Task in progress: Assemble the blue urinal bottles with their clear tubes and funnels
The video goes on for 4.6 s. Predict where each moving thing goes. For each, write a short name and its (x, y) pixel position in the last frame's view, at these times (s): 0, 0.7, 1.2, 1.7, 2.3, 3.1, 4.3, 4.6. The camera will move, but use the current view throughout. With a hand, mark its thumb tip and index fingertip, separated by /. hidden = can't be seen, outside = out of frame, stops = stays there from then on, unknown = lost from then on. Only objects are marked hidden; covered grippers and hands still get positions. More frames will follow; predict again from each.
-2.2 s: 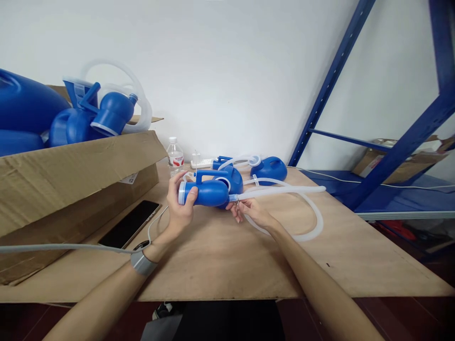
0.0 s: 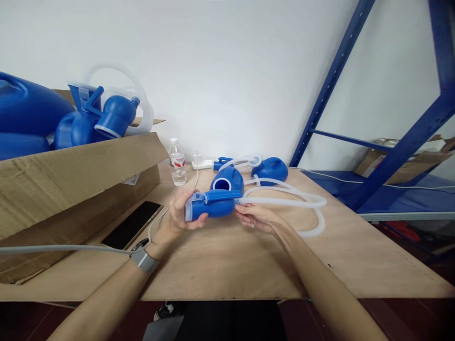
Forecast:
blue funnel cup with handle: (213, 205) (216, 203) (216, 196) (213, 195) (216, 198) (216, 201) (229, 214) (231, 216)
clear tube with cap: (316, 204) (316, 206) (317, 196) (312, 191) (315, 193) (317, 199) (321, 220) (324, 223)
left hand: (207, 214)/(192, 192) (212, 216)/(203, 178) (209, 198)/(203, 190) (207, 196)/(201, 190) (209, 198)/(205, 193) (212, 206)/(205, 194) (217, 229)/(216, 217) (218, 232)/(222, 216)
right hand: (233, 206)/(240, 214) (239, 201)/(245, 207) (244, 189)/(246, 209) (243, 192)/(243, 194) (243, 199)/(242, 195) (241, 200)/(242, 199) (247, 202)/(246, 199) (250, 207)/(249, 204)

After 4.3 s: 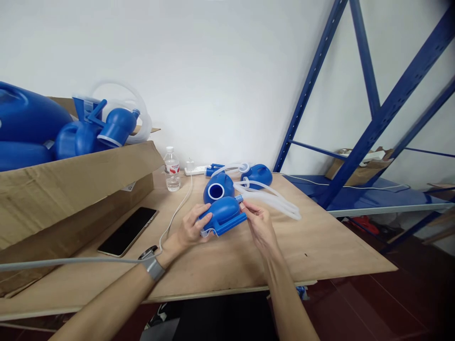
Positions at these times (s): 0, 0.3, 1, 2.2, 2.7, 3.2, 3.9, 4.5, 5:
blue funnel cup with handle: (223, 214) (225, 216) (228, 229) (223, 227) (217, 228) (217, 228) (216, 229) (225, 236) (230, 244)
clear tube with cap: (295, 214) (297, 216) (294, 189) (300, 175) (293, 168) (297, 168) (287, 159) (285, 153) (271, 151)
left hand: (213, 229)/(213, 217) (214, 231)/(218, 216) (220, 270)/(229, 200) (230, 228)/(230, 192) (224, 223)/(226, 205) (223, 224)/(227, 210) (222, 223)/(225, 212) (222, 215)/(224, 200) (225, 216)/(225, 206)
right hand: (239, 203)/(237, 201) (241, 207)/(240, 205) (249, 211)/(247, 210) (243, 204)/(243, 202) (231, 207)/(231, 204) (231, 210)/(232, 208) (227, 209)/(227, 207) stops

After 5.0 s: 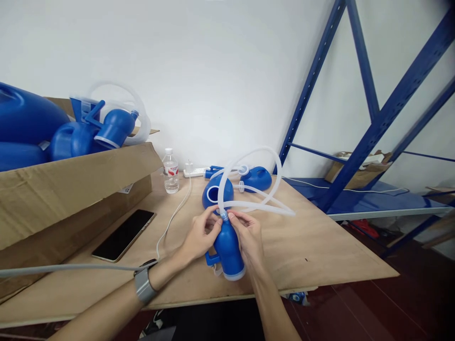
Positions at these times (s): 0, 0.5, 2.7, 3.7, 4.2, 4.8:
blue funnel cup with handle: (228, 249) (229, 250) (298, 222) stops
clear tube with cap: (271, 153) (265, 155) (307, 197) (298, 189) (301, 194) (301, 175)
blue urinal bottle: (218, 192) (218, 192) (216, 199) (208, 205) stops
left hand: (224, 219)/(224, 209) (222, 217)/(223, 209) (220, 216)/(218, 196) (204, 201)/(202, 184) stops
right hand: (227, 212)/(227, 211) (227, 211)/(228, 212) (292, 208)/(292, 189) (249, 182)/(243, 180) (246, 187)/(240, 185) (253, 184)/(249, 181)

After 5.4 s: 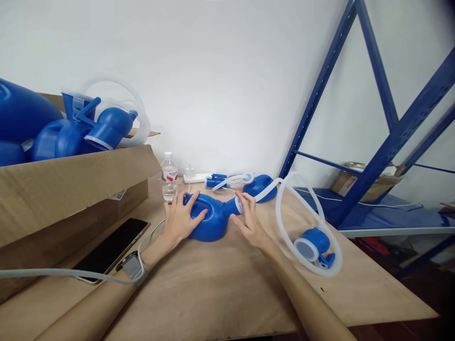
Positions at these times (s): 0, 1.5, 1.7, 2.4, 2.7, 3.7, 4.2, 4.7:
clear tube with cap: (311, 191) (306, 197) (309, 195) (304, 193) (295, 193) (293, 194) (291, 195) (289, 194)
left hand: (204, 207)/(198, 191) (211, 193)/(206, 202) (219, 192)/(208, 202) (215, 194)/(206, 205) (213, 193)/(206, 204) (222, 203)/(205, 206) (222, 197)/(209, 207) (222, 202)/(206, 207)
right hand: (233, 214)/(232, 193) (230, 201)/(227, 204) (232, 201)/(230, 188) (228, 198)/(232, 195) (230, 206)/(228, 193) (236, 190)/(227, 196) (233, 194)/(226, 196) (234, 194)/(228, 196)

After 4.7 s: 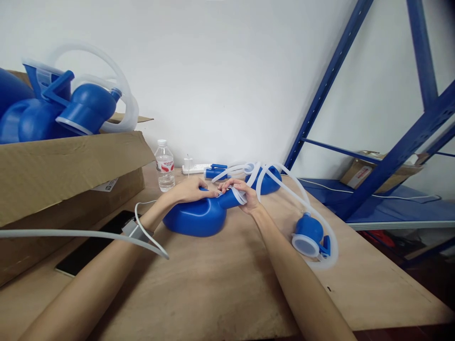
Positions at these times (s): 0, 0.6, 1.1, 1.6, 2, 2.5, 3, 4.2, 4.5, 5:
left hand: (220, 194)/(203, 199) (221, 195)/(202, 198) (221, 196)/(203, 200) (222, 194)/(201, 198) (221, 196)/(203, 199) (222, 195)/(201, 197) (224, 193)/(199, 196) (223, 198)/(221, 196) stops

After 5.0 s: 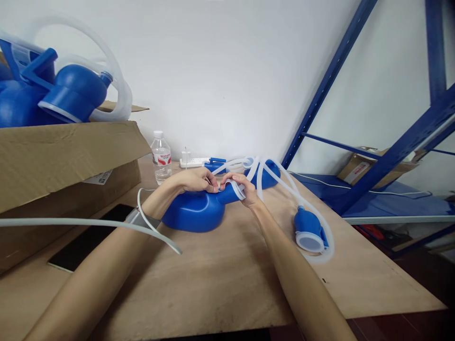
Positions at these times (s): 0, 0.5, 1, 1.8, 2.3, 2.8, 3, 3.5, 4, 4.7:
blue funnel cup with handle: (309, 228) (309, 228) (309, 228) (309, 228) (309, 227) (308, 222) (307, 220) (317, 202) stops
clear tube with cap: (292, 182) (290, 182) (290, 182) (277, 168) (282, 179) (296, 173) (302, 171) (307, 170) (302, 170) (302, 170)
blue urinal bottle: (195, 210) (195, 211) (194, 210) (186, 198) (196, 196) (235, 208) (259, 204) (285, 190) (281, 189) (281, 189)
blue urinal bottle: (266, 174) (266, 174) (266, 174) (266, 174) (266, 174) (266, 174) (266, 174) (266, 174) (268, 169) (235, 207)
clear tube with cap: (234, 163) (234, 163) (234, 163) (234, 163) (234, 163) (234, 163) (234, 163) (234, 163) (221, 164) (213, 179)
blue funnel cup with handle: (215, 166) (215, 166) (215, 166) (215, 166) (215, 166) (215, 166) (215, 166) (215, 166) (210, 162) (181, 170)
left hand: (218, 194)/(217, 191) (213, 193)/(216, 193) (222, 186)/(215, 185) (200, 183)/(206, 173) (212, 179)/(213, 169) (247, 191)/(246, 183) (271, 189)/(267, 182) (289, 170)/(290, 167) (247, 168)/(248, 160) (213, 195)/(208, 181)
right hand: (232, 176)/(223, 183) (232, 175)/(224, 183) (232, 174)/(225, 178) (269, 161)/(260, 163) (303, 234)/(310, 214) unknown

